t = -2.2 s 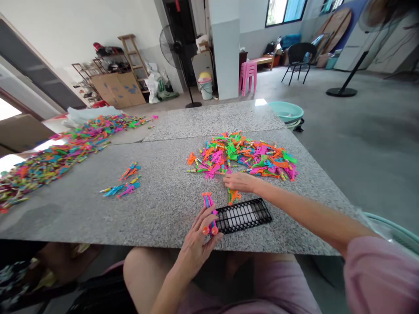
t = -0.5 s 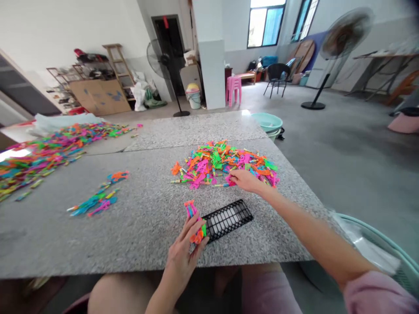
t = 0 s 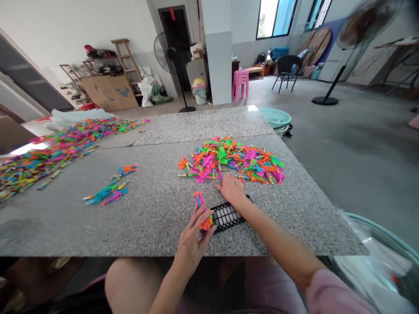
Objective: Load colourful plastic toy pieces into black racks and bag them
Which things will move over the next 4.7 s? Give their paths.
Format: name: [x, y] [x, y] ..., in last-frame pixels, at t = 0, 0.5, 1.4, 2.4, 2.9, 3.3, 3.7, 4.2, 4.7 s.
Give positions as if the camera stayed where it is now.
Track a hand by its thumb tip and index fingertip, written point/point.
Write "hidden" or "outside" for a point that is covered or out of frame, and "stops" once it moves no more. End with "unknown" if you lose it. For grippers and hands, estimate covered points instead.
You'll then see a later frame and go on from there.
pink and orange toy pieces: [221, 178] [241, 189] [210, 195] [204, 197] stops
orange and green toy pieces: hidden hidden hidden [249, 181] [254, 179] [227, 213] [226, 212] [210, 217] [209, 214]
left hand: [211, 228]/[213, 213] [210, 228]/[212, 213] [210, 227]/[212, 213] [208, 223]/[209, 208] [210, 226]/[212, 211] [212, 227]/[214, 211] [211, 226]/[212, 211] [212, 223]/[208, 204] [211, 220]/[207, 203]
right hand: [220, 184]/[227, 179] [240, 199]/[238, 199] [213, 207]/[208, 204] [256, 186]/[250, 185] [256, 173]/[253, 173] [218, 229]/[220, 229] [218, 227]/[219, 224] [214, 222]/[214, 221] unknown

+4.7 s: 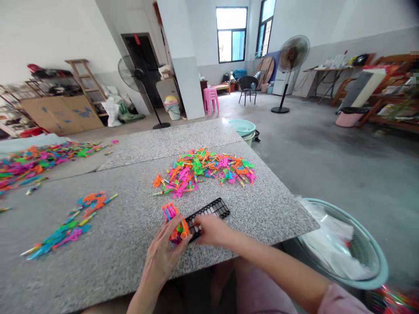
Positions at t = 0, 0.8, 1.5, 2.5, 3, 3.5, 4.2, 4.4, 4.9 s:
pink and blue toy pieces: hidden [234, 196] [223, 198] [196, 205] [181, 208] stops
orange and blue toy pieces: hidden hidden hidden hidden [237, 166] [236, 170] [201, 217] [208, 199] [198, 221]

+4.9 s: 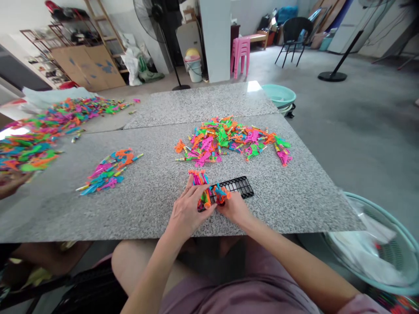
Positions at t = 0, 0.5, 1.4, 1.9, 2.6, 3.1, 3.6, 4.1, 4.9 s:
orange and blue toy pieces: [221, 194] [218, 194] [212, 193] [212, 193] [212, 193] [212, 193] [212, 193] [212, 193] hidden
pink toy pieces: [283, 155] [283, 155] [273, 165] [279, 166] [289, 168] [289, 168] [289, 168] [278, 174] [229, 185]
green and blue toy pieces: [282, 143] [282, 143] [267, 152] [269, 155] [263, 162] [213, 176] [207, 174] [203, 174] [203, 174]

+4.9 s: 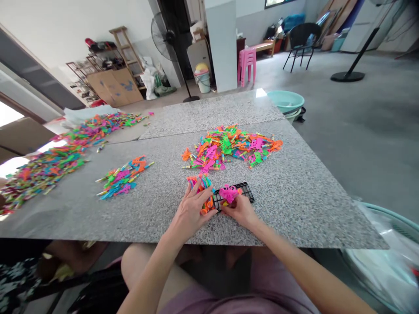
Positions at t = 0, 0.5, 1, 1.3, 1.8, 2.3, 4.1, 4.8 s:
pink toy pieces: [229, 194] [216, 200] [210, 198] [210, 198] [210, 198] [210, 198] hidden hidden
green and pink toy pieces: hidden [258, 155] [254, 166] [257, 176] [233, 176] [211, 185] hidden hidden
green and pink toy pieces with yellow tips: hidden hidden hidden hidden hidden hidden [246, 175] [229, 195]
right hand: [221, 207]/[221, 206] [218, 210]/[216, 203] [264, 175]/[255, 168] [267, 186]/[269, 181] [232, 187]/[235, 183] [212, 190]/[209, 188] [246, 189]/[250, 196] [222, 212]/[220, 207]

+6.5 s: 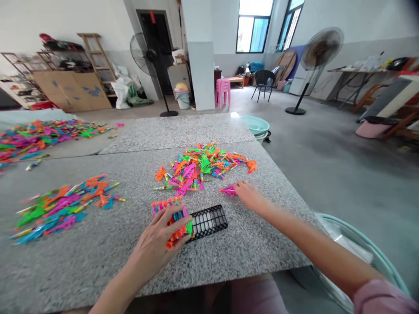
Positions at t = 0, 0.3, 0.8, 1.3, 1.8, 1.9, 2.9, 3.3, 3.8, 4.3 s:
pink toy pieces: [229, 190] [239, 202] [200, 204] [191, 211] [184, 206] stops
orange toy pieces: [251, 165] [251, 165] [251, 165] [251, 165] [253, 165] [259, 180] [203, 223] [190, 234] [193, 237] [193, 237]
blue and orange toy pieces: hidden hidden hidden hidden hidden hidden hidden hidden [220, 172] [225, 184]
left hand: [186, 233]/[193, 220] [186, 236]/[193, 221] [187, 236]/[195, 220] [187, 233]/[196, 217] [185, 235]/[192, 218] [186, 236]/[193, 217] [187, 238]/[194, 220] [192, 237]/[195, 211] [185, 231]/[191, 216] [176, 245]/[193, 228]
right hand: [242, 190]/[235, 188] [242, 189]/[241, 193] [194, 215]/[194, 212] [189, 220]/[185, 218] [242, 178]/[245, 175] [242, 189]/[242, 188] [199, 234]/[197, 234] [195, 232]/[193, 232] [228, 183]/[220, 179] [231, 191]/[235, 191]

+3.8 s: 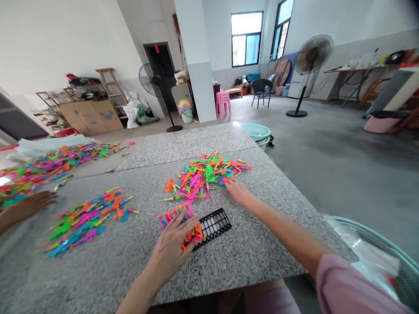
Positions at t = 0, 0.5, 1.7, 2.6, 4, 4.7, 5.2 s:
blue and orange toy pieces: [225, 180] [230, 191] [203, 223] [200, 221] hidden hidden hidden
pink and blue toy pieces: hidden hidden [225, 184] [225, 184] [229, 203] [207, 214] [204, 214]
left hand: [194, 237]/[199, 222] [187, 250]/[202, 233] [195, 250]/[204, 232] [200, 276]/[203, 240] [205, 247]/[207, 228] stops
right hand: [233, 189]/[226, 186] [237, 198]/[240, 198] [204, 229]/[198, 225] [230, 174]/[226, 174] [227, 192]/[221, 194] [204, 223]/[200, 220] [211, 208]/[206, 201]

